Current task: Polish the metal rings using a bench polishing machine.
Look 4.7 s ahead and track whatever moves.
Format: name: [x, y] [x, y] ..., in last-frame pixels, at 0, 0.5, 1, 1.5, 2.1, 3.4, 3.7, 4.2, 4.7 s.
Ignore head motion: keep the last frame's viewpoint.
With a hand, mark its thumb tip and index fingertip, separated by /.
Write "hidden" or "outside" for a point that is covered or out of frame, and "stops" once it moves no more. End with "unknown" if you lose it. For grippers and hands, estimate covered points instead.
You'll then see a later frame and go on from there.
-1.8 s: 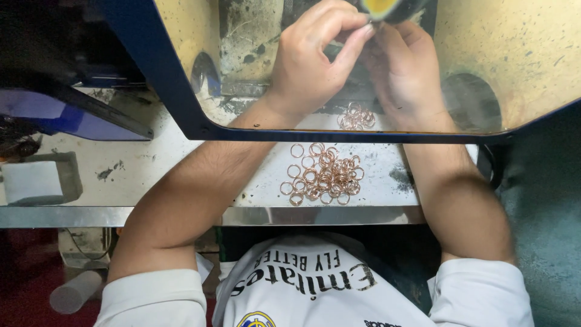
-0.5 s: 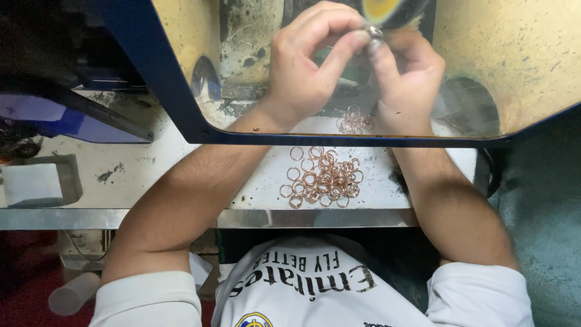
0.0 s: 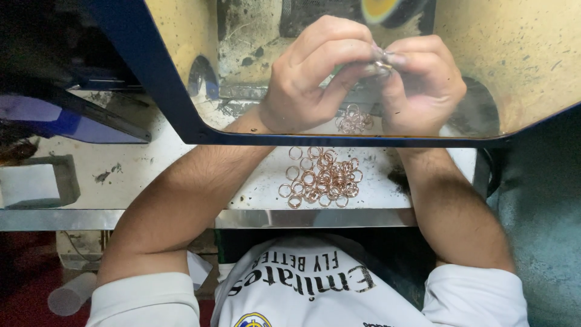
rose-gold metal ring: [383, 64] [369, 48] [378, 34] stops
left hand: [372, 64]/[377, 54] [365, 42]/[362, 42] [370, 46]/[370, 37] [371, 44]/[373, 37] [372, 42]/[373, 32] [368, 45]/[372, 35] stops
right hand: [382, 69]/[386, 60] [364, 61]/[378, 49] [381, 36]/[382, 37] [377, 41]/[382, 34] [382, 34]/[387, 40] [383, 36]/[386, 32] [385, 36]/[390, 35] [388, 35]/[389, 38] [377, 42]/[385, 34]

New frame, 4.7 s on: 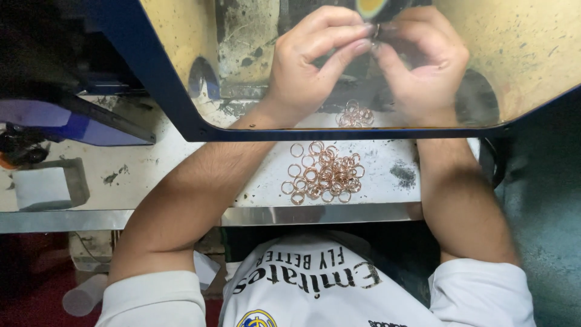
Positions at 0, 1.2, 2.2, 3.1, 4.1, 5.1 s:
rose-gold metal ring: [377, 31] [380, 29] [381, 31] [378, 31] [361, 90] hidden
left hand: [366, 43]/[370, 29] [369, 43]/[373, 32] [370, 48]/[375, 35] [369, 44]/[373, 32] [356, 39]/[362, 37] [345, 25]/[338, 24]
right hand: [373, 39]/[381, 30] [381, 31]/[386, 33] [382, 35]/[386, 31] [382, 35]/[387, 36] [364, 97]/[367, 92] [295, 158]/[306, 146]

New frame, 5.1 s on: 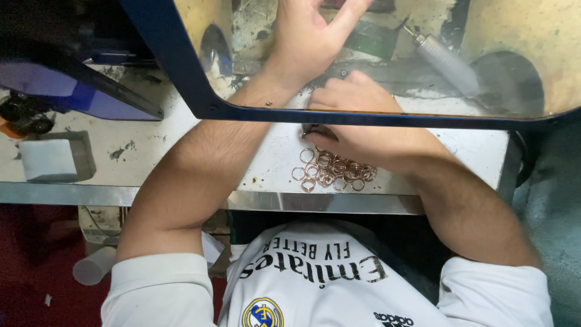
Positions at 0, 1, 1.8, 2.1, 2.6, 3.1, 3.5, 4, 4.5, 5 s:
rose-gold metal ring: [306, 133] [408, 13] [411, 21] [420, 20] [416, 21] outside outside outside [414, 0] outside
left hand: outside [400, 22]/[402, 16] [405, 25]/[408, 16] [404, 20]/[415, 20] [403, 22]/[407, 11] [405, 5]/[402, 2] outside outside [405, 6]/[403, 1] outside
right hand: [305, 140]/[318, 128] [403, 21]/[414, 9] [407, 22]/[420, 14] [408, 22]/[420, 14] [412, 26]/[426, 21] outside/[409, 7] outside outside [410, 5]/outside outside

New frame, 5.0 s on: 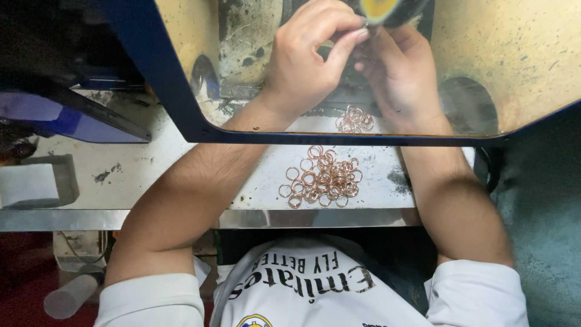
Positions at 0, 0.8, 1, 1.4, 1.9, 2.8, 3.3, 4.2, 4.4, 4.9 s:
rose-gold metal ring: [369, 26] [363, 20] [371, 26] [366, 23] [369, 24] [373, 37] [373, 30] [389, 64] [384, 45] [374, 36]
left hand: [362, 29]/[362, 29] [358, 26]/[356, 25] [365, 29]/[362, 27] [360, 25]/[359, 25] [363, 29]/[360, 28] [369, 39]/[363, 37] [367, 32]/[361, 35] [380, 74]/[379, 62] [374, 49]/[367, 46] [363, 41]/[358, 33]
right hand: [371, 28]/[362, 18] [368, 28]/[362, 19] [373, 31]/[372, 37] [371, 29]/[370, 34] [377, 32]/[374, 39] [369, 37]/[365, 41] [370, 32]/[361, 39] [386, 60]/[385, 56] [382, 43]/[387, 43] [370, 42]/[378, 42]

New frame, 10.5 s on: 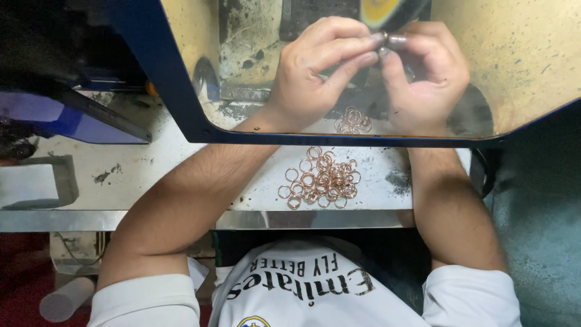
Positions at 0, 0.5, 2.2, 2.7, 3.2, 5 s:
green polishing compound block: hidden hidden hidden [362, 48] [363, 49] [344, 57]

